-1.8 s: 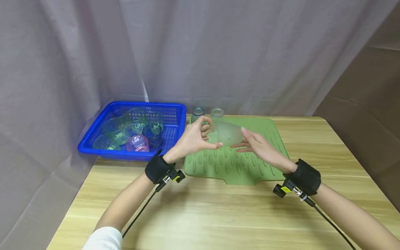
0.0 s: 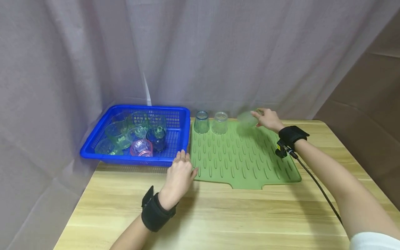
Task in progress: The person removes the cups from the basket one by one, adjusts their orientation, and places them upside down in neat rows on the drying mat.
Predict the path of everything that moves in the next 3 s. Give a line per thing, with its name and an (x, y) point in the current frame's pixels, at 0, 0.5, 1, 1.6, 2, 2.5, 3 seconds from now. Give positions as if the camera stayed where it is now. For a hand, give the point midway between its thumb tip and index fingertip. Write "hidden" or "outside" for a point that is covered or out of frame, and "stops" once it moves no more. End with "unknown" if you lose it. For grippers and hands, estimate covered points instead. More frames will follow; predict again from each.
frosted pale green cup: (248, 120) (241, 122) (237, 122) stops
right hand: (260, 111) (248, 113) (243, 115) (241, 117) (245, 114) (253, 122) (256, 150)

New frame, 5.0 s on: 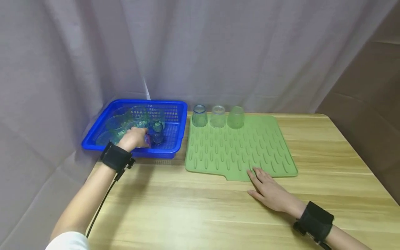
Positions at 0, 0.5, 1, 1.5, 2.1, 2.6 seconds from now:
pink glass cup: (144, 140) (144, 138) (148, 132) (159, 124) (174, 121) (186, 125)
left hand: (156, 141) (156, 140) (157, 131) (168, 123) (181, 120) (192, 124)

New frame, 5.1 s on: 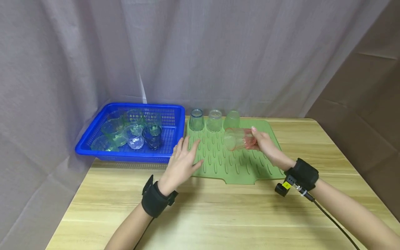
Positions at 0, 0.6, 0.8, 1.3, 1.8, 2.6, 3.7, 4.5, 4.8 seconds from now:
pink glass cup: (241, 139) (258, 124) (260, 122) (262, 117) (256, 118) (247, 123) stops
left hand: (208, 150) (196, 153) (196, 154) (197, 157) stops
right hand: (254, 129) (273, 119) (274, 116) (275, 114) (269, 109) (254, 114) (255, 109) (259, 129) (257, 149)

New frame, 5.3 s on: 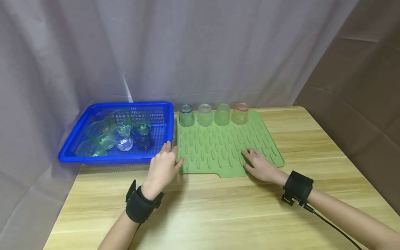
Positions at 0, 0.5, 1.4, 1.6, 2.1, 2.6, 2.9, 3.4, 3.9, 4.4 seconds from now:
dark smoky glass cup: (142, 136) (142, 136) (142, 136) (142, 136) (143, 136) (144, 136) (145, 134) (147, 128) (150, 122) (158, 120)
left hand: (188, 152) (187, 150) (153, 124) (153, 125) (155, 131) (156, 133) (157, 132) (157, 126) (159, 120) (166, 119)
right hand: (250, 157) (248, 168) (247, 171) unknown

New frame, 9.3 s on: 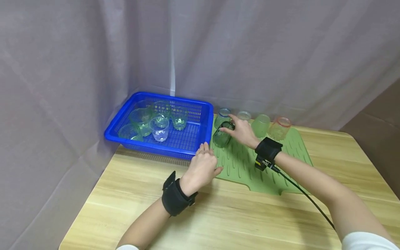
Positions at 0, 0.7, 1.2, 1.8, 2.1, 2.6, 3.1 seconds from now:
left hand: (224, 159) (223, 159) (223, 160) (221, 166) (222, 166) (219, 151) (184, 126)
right hand: (231, 122) (227, 126) (249, 133) (261, 159) (269, 168) (278, 185) unknown

